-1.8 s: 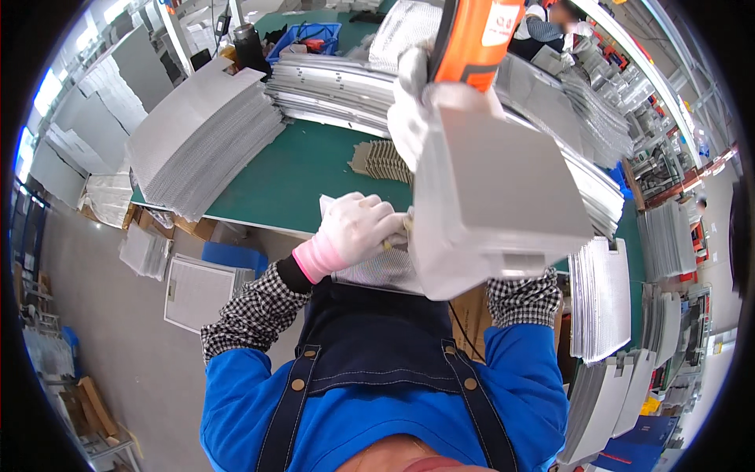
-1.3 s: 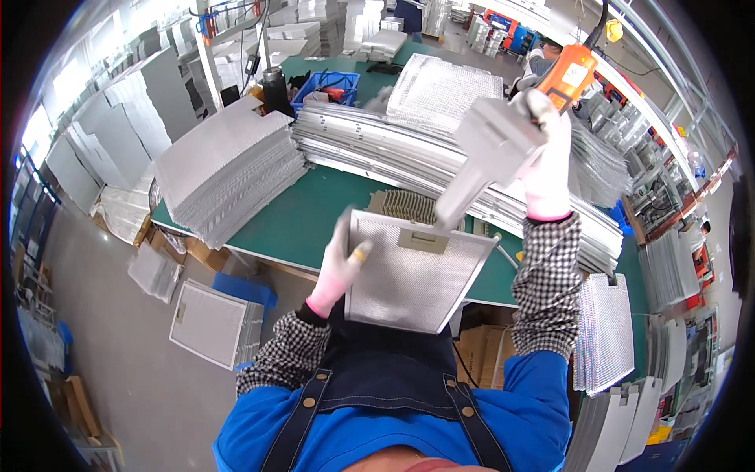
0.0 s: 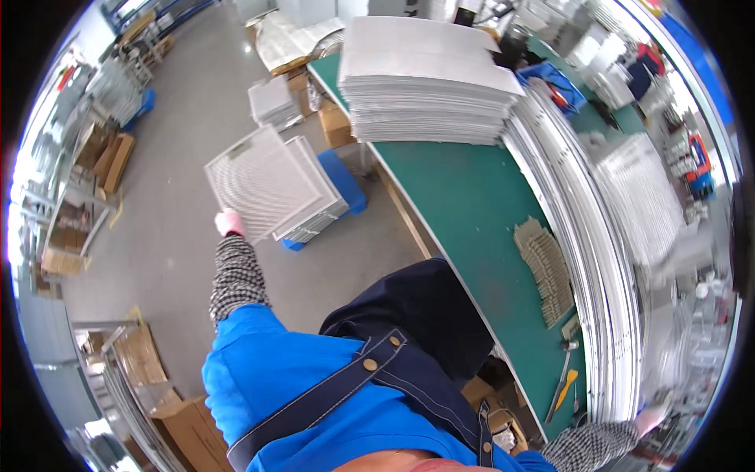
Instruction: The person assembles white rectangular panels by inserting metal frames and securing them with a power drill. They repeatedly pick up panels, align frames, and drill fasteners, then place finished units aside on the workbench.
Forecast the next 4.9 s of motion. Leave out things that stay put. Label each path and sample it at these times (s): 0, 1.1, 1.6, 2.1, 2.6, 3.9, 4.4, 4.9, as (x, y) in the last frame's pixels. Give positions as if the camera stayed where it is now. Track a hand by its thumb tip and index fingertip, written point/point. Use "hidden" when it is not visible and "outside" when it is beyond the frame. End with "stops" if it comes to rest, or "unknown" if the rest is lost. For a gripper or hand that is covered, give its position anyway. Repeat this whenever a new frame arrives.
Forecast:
framed mesh filter panel: (260, 183) (306, 195) stops
notched metal mesh sheet: (425, 50) (401, 53) outside (496, 155) (502, 302) (495, 309) (493, 309) hidden
thin translucent mesh sheet: (661, 348) (662, 385) (645, 402) (617, 391) (503, 321) (502, 313) (498, 311) hidden
shiny corrugated mesh sheet: (641, 198) (641, 198) (641, 198) (641, 198) (641, 198) (646, 186) (665, 207) (491, 322)
left hand: (224, 202)/(226, 211) (513, 101)/(510, 79) outside outside/(516, 6) (536, 206)/(550, 221) (535, 217)/(551, 239) (531, 217)/(548, 243) (528, 208)/(549, 244)
right hand: (671, 393)/(670, 388) (625, 447)/(637, 435) (603, 459)/(610, 454) (592, 470)/(617, 453) (530, 368)/(534, 356) (658, 235)/(682, 243) (674, 270)/(677, 266) (505, 374)/(512, 359)

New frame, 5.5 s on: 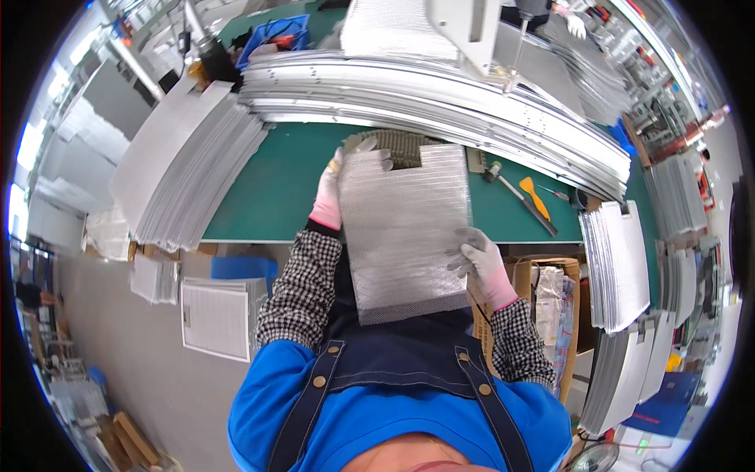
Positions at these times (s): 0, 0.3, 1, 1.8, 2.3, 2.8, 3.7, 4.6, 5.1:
thin translucent mesh sheet: (540, 68) (540, 68) (542, 61) (546, 64) (564, 55) (546, 69) (588, 80) (405, 244) (415, 237)
left hand: (335, 146)/(372, 142) (338, 148)/(370, 143) (336, 151)/(367, 149) (336, 152)/(363, 148) (330, 157)/(359, 153) (333, 153)/(363, 149) (336, 150)/(367, 145) (319, 143)/(372, 140) (329, 152)/(365, 150)
right hand: (463, 247)/(459, 230) (549, 145)/(551, 135) (574, 86)/(587, 85) (568, 96)/(573, 96) (589, 81)/(587, 77) (566, 113)/(575, 111) (615, 123)/(616, 114) (462, 248)/(457, 232) (458, 249)/(454, 238)

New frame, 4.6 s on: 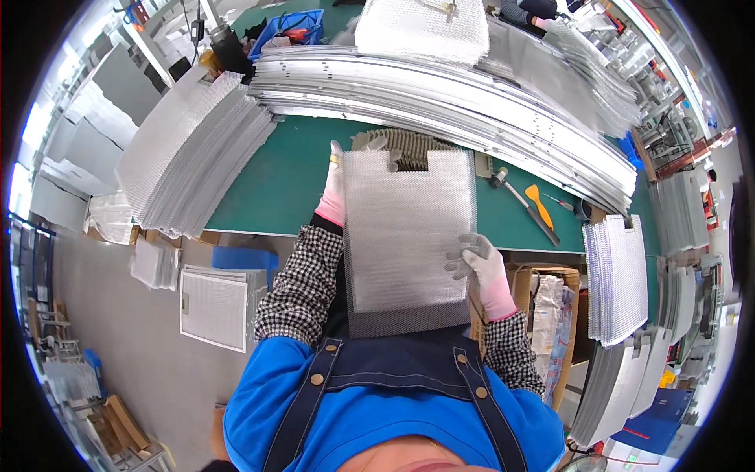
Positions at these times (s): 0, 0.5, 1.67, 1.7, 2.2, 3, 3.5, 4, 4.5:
notched metal mesh sheet: hidden hidden (704, 294) (709, 295) (410, 234) (392, 206) (407, 212) (430, 273) (423, 265)
left hand: (331, 139)/(385, 140) (341, 148)/(376, 148) (341, 143)/(378, 139) (341, 143)/(379, 140) (326, 142)/(372, 144) (291, 131)/(359, 118) (323, 145)/(352, 123) (355, 269)/(411, 224) (343, 241)/(394, 208)
right hand: (466, 253)/(462, 237) (462, 254)/(458, 243) (699, 314)/(711, 307) (701, 321)/(715, 317) (481, 219)/(478, 206) (457, 225)/(471, 191) (448, 258)/(448, 245) (492, 211)/(496, 206) (477, 156)/(481, 154)

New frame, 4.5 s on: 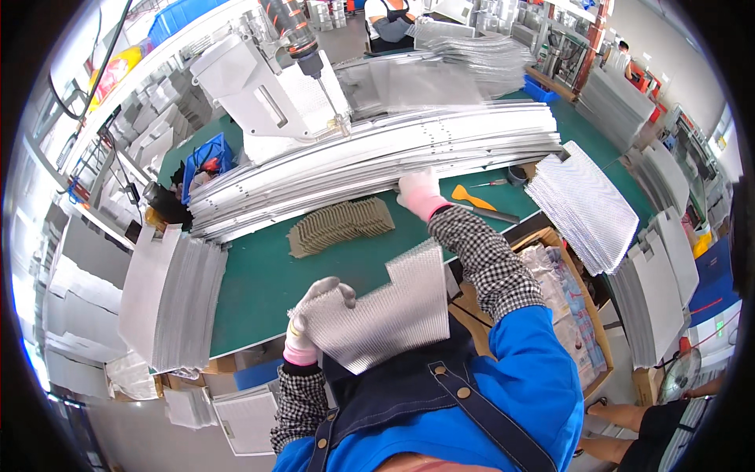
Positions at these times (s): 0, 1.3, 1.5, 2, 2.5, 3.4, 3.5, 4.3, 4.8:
notched metal mesh sheet: (380, 313) (374, 299) (380, 302) (381, 304) (378, 301) (378, 307) (379, 305) (374, 292) (376, 291)
beige plastic latch plate: (403, 189) (358, 246) (354, 243) (355, 240) (352, 239) (370, 255) (372, 254) (356, 243) (360, 243)
left hand: (299, 324)/(336, 279) (306, 262)/(310, 237) (345, 262)/(334, 241) (353, 265)/(333, 257) (356, 260)/(330, 255) (367, 272)/(368, 251) (367, 275)/(367, 253) (302, 253)/(306, 243) (306, 255)/(309, 247)
right hand: (403, 192)/(406, 188) (370, 236)/(368, 234) (370, 232)/(367, 232) (372, 229)/(369, 231) (365, 232)/(364, 231) (388, 247)/(387, 238) (390, 245)/(389, 237) (420, 149)/(412, 142) (433, 151)/(429, 141)

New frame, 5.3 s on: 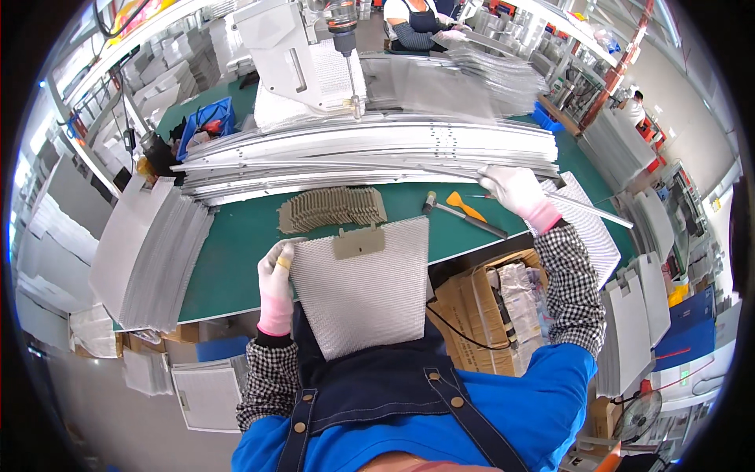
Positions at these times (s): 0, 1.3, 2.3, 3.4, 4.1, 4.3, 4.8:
notched metal mesh sheet: (363, 289) (356, 299) (342, 299) (297, 226) (357, 175) (368, 157) (376, 280)
beige plastic latch plate: (359, 243) (353, 263) (322, 270) (306, 119) (358, 69) (383, 26) (318, 260)
aluminium frame strip: (413, 168) (313, 259) (324, 253) (301, 101) (342, 45) (371, 2) (305, 257)
left hand: (291, 245)/(303, 241) (307, 270)/(295, 245) (282, 283)/(270, 278) (234, 257)/(229, 253) (284, 282)/(278, 272) (275, 269)/(271, 262) (402, 365)/(406, 344)
right hand: (482, 183)/(483, 173) (362, 254)/(359, 242) (389, 243)/(384, 232) (400, 244)/(394, 226) (442, 200)/(448, 168) (472, 172)/(473, 146) (415, 225)/(414, 206)

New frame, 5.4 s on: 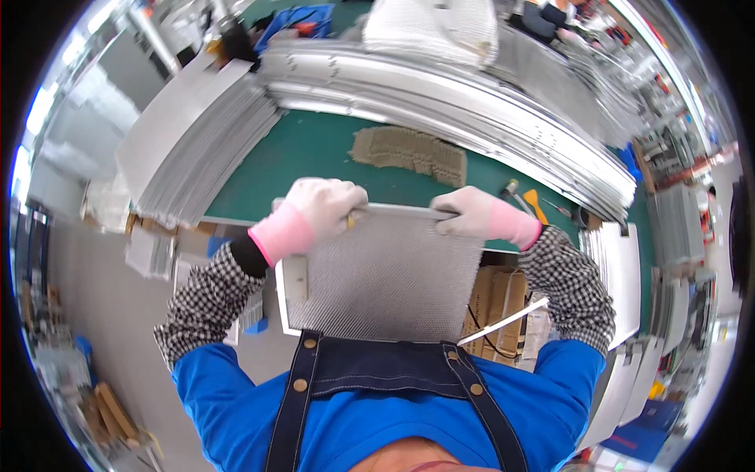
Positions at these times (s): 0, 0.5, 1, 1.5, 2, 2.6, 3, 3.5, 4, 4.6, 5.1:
notched metal mesh sheet: (380, 274) (380, 292) (397, 287) (399, 297) (392, 297) (385, 298) (378, 299) (375, 290) (369, 291) (344, 287) (359, 285)
beige plastic latch plate: (296, 278) (283, 292) hidden hidden hidden hidden hidden hidden hidden (268, 330) (269, 313)
aluminium frame strip: (281, 289) (271, 302) (287, 217) (273, 216) (280, 222) (263, 241) (255, 238) (260, 235) (273, 323) (268, 349) (261, 335)
left hand: (357, 216)/(355, 205) (393, 242)/(387, 232) (454, 237)/(447, 225) (465, 254)/(465, 236) (469, 250)/(466, 237) (453, 236)/(462, 223) (445, 234)/(452, 213) (445, 225)/(436, 218) (415, 229)/(431, 212) (350, 212)/(352, 193) (398, 215)/(394, 202)
right hand: (437, 229)/(436, 216) (413, 238)/(414, 235) (471, 244)/(472, 237) (480, 256)/(476, 255) (489, 245)/(479, 248) (456, 259)/(458, 270) (449, 251)/(444, 250) (444, 243)/(435, 240) (447, 251)/(448, 250) (483, 313)/(484, 313) (532, 199)/(539, 195)

